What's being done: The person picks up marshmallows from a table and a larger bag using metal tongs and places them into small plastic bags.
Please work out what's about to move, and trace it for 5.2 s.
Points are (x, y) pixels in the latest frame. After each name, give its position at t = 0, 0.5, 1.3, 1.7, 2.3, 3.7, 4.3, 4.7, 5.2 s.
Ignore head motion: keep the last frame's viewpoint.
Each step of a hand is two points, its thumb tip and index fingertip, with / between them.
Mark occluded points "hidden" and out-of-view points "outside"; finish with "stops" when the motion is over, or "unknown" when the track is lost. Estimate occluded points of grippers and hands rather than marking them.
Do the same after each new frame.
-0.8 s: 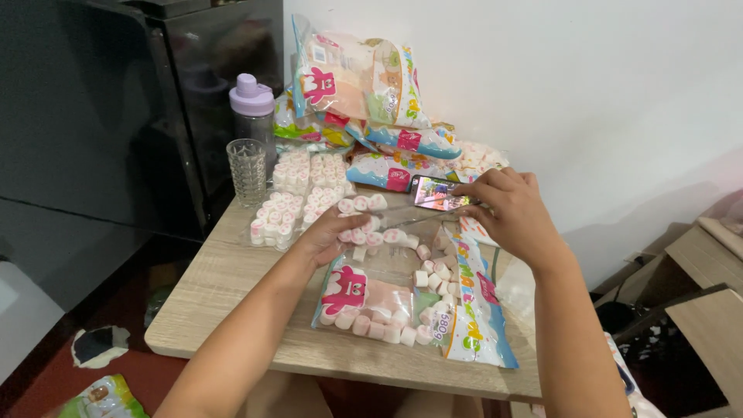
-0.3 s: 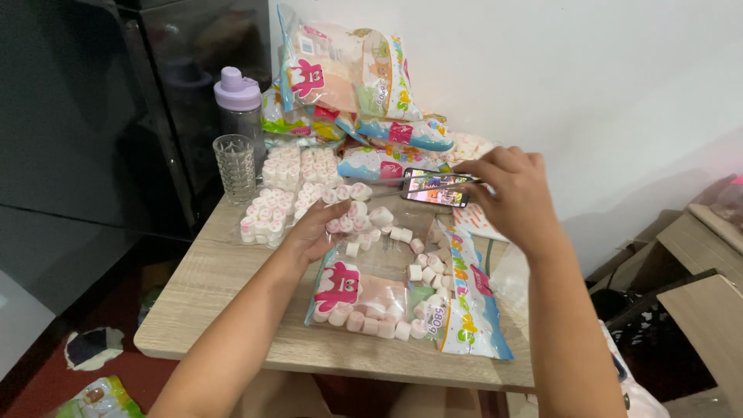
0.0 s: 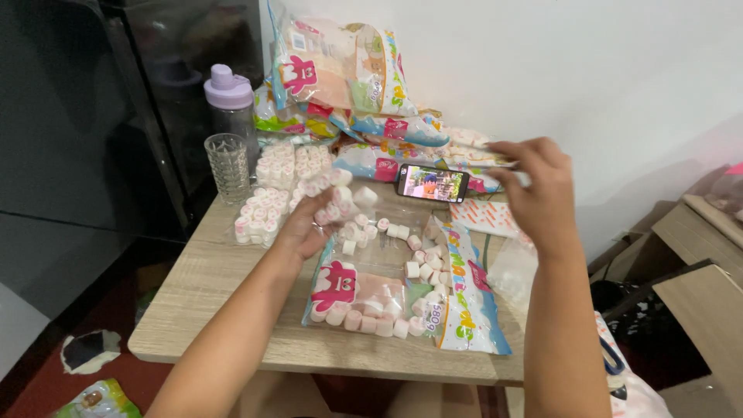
metal tongs: (478, 154) (426, 252) (423, 251) (417, 243) (423, 245) (406, 227) (448, 187) (437, 174) (442, 144)
small clear plastic bag of marshmallows: (338, 200) (328, 196) (329, 202) (345, 206) (339, 194) (351, 196) (361, 208) (360, 206) (360, 195)
left hand: (334, 189)/(336, 184) (319, 184)/(323, 185) (321, 193)/(327, 188) (335, 201)/(338, 201) (319, 191)/(331, 193) (339, 188)/(335, 186) (353, 202)/(361, 193) (355, 198)/(365, 192) (347, 191)/(358, 185)
right hand: (485, 167)/(490, 148) (456, 248)/(450, 235) (448, 253)/(448, 239) (449, 246)/(443, 232) (451, 248)/(451, 235) (433, 227)/(433, 218) (483, 189)/(484, 174) (477, 173)/(474, 160) (468, 147)/(472, 127)

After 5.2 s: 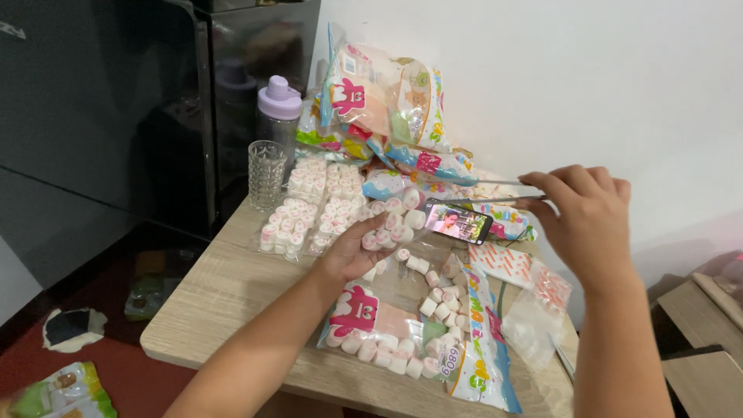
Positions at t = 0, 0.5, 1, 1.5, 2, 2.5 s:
metal tongs: (493, 190) (479, 204) (493, 190) (472, 213) (482, 219) (506, 195)
small clear plastic bag of marshmallows: (395, 223) (394, 230) (397, 221) (397, 230) (404, 235) (401, 227)
left hand: (384, 217)/(393, 212) (392, 223)/(397, 220) (387, 215)/(394, 213) (392, 221)/(401, 220) (399, 227)/(398, 222) (394, 219)/(398, 217)
right hand: (519, 198)/(527, 180) (515, 204)/(519, 194) (526, 195)/(530, 180) (513, 207)/(508, 192) (514, 218)/(522, 204) (547, 197)/(549, 175)

